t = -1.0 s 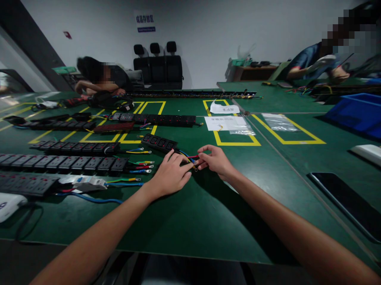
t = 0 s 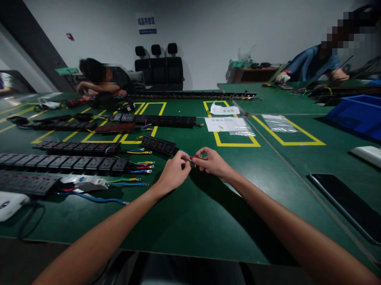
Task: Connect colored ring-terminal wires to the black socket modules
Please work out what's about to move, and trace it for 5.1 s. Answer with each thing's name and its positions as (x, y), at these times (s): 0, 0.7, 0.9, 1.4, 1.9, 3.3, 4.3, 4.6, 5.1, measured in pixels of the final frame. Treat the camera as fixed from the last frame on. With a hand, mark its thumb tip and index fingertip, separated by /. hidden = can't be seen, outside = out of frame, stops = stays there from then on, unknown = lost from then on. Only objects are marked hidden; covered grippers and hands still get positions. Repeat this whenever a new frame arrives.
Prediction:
short black socket module with colored wires: (159, 146) (158, 144) (159, 144) (164, 140) (164, 140) (178, 149) (173, 150) stops
right hand: (192, 160)/(197, 157) (197, 155)/(196, 160) (197, 156)/(197, 154) (197, 161)/(193, 158) (197, 161)/(192, 160) (222, 156)/(219, 159) (214, 153)/(219, 152) stops

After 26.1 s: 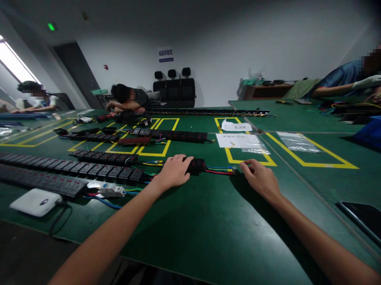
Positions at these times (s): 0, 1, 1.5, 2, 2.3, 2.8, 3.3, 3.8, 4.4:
short black socket module with colored wires: (185, 165) (123, 144) (126, 147) stops
dark red socket module with colored wires: (134, 141) (134, 141) (142, 140) (151, 138) (157, 137) (192, 158) stops
left hand: (189, 172)/(192, 158) (124, 146)/(133, 141) unknown

